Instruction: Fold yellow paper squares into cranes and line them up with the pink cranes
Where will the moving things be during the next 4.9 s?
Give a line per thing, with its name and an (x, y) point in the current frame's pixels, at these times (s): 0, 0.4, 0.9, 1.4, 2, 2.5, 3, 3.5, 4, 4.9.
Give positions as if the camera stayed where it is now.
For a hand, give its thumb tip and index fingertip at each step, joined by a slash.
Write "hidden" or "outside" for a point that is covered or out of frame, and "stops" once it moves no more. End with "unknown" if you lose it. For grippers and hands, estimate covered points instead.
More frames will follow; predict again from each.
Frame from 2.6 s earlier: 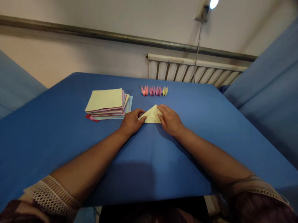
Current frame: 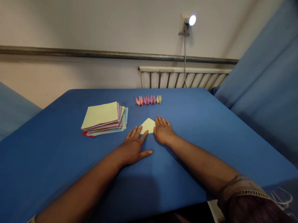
yellow paper square: (148, 126) (149, 127) (148, 125) (149, 126) (145, 119) (149, 121) (153, 129) (154, 130) (152, 124) (152, 125)
left hand: (152, 153)/(147, 132) (148, 149)/(136, 131) (157, 150)/(150, 130) (145, 140)/(140, 133) (142, 126)/(140, 126) (142, 127)/(133, 114) (141, 134)/(145, 120) (143, 137)/(149, 132) (144, 129)/(141, 130) (153, 144)/(148, 128)
right hand: (155, 127)/(156, 118) (163, 123)/(159, 118) (158, 124)/(153, 118) (159, 125)/(155, 121) (158, 122)/(157, 117) (161, 115)/(162, 109) (164, 122)/(162, 114) (159, 128)/(153, 128) (161, 129)/(158, 122) (152, 139)/(157, 125)

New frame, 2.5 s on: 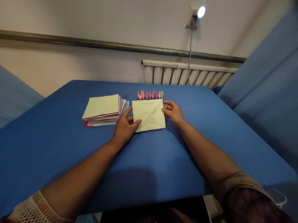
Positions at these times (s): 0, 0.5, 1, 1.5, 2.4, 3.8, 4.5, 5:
yellow paper square: (149, 115) (153, 123) (153, 125) (152, 119) (151, 119) (152, 118) (151, 123) (155, 120)
left hand: (142, 120)/(134, 108) (141, 127)/(145, 114) (142, 131)/(149, 126) (144, 123)/(141, 123) (152, 138)/(147, 123) (150, 128)/(153, 123) (146, 126)/(150, 122) (143, 122)/(145, 120)
right hand: (161, 109)/(163, 104) (165, 118)/(163, 110) (159, 122)/(153, 123) (160, 124)/(158, 117) (151, 133)/(156, 120) (158, 121)/(163, 116) (153, 131)/(153, 130) (163, 115)/(159, 114)

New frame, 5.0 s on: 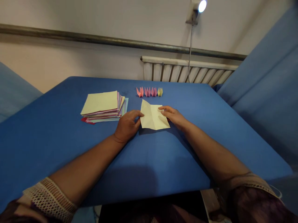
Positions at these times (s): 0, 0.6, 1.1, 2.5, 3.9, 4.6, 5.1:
yellow paper square: (153, 116) (153, 118) (151, 116) (150, 116) (151, 116) (150, 116) (148, 110)
left hand: (141, 118)/(144, 117) (144, 123)/(146, 122) (144, 119)/(139, 116) (152, 128)/(144, 115) (145, 119)/(143, 115) (144, 120)/(138, 106) (140, 113)/(137, 115)
right hand: (162, 112)/(158, 111) (171, 123)/(160, 118) (160, 118)/(163, 110) (152, 121)/(156, 112) (156, 116)/(162, 105) (156, 120)/(157, 111) (157, 112)/(159, 115)

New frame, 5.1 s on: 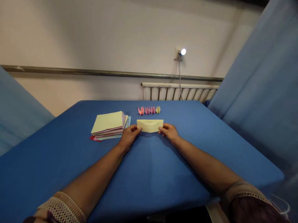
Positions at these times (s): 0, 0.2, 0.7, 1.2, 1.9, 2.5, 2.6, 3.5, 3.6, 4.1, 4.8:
yellow paper square: (150, 126) (151, 128) (152, 132) (153, 135) (155, 138) (152, 137) (153, 138) (152, 142) stops
left hand: (144, 128)/(141, 130) (146, 129)/(143, 131) (152, 134)/(148, 136) (155, 136)/(152, 131) (154, 137)/(150, 131) (150, 132)/(148, 133) (150, 134)/(148, 133) (157, 156)/(153, 139) (154, 160)/(151, 140) (147, 153)/(149, 146) (147, 149)/(149, 143)
right hand: (158, 127)/(160, 129) (157, 129)/(158, 130) (154, 134)/(155, 132) (152, 139)/(151, 132) (155, 137)/(156, 135) (154, 137)/(156, 139) (154, 137)/(157, 140) (151, 158)/(151, 141) (151, 158)/(152, 141) (156, 148)/(159, 134) (157, 147)/(157, 144)

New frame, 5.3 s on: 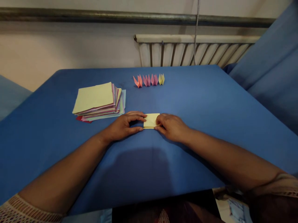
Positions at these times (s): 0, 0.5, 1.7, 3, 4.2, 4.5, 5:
left hand: (144, 130)/(146, 122) (145, 126)/(145, 127) (148, 131)/(154, 129) (153, 134)/(152, 129) (151, 129)/(151, 131) stops
right hand: (156, 128)/(157, 126) (157, 129)/(157, 129) (164, 127)/(160, 127) (164, 126)/(159, 124) (161, 121)/(163, 123) stops

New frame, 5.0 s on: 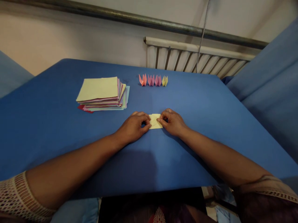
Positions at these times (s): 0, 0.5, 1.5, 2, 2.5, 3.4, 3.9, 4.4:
left hand: (151, 125)/(149, 127) (148, 122)/(152, 120) (145, 126)/(152, 125) (143, 132)/(151, 131) (150, 140)/(154, 126) (150, 128)/(155, 128) (153, 129)/(155, 127) (153, 135)/(157, 133)
right hand: (159, 119)/(161, 122) (160, 120)/(162, 122) (159, 123)/(153, 122) (159, 122)/(153, 121) (161, 120)/(155, 119) (151, 116)/(152, 115) (161, 127)/(163, 128) (162, 134)/(155, 129)

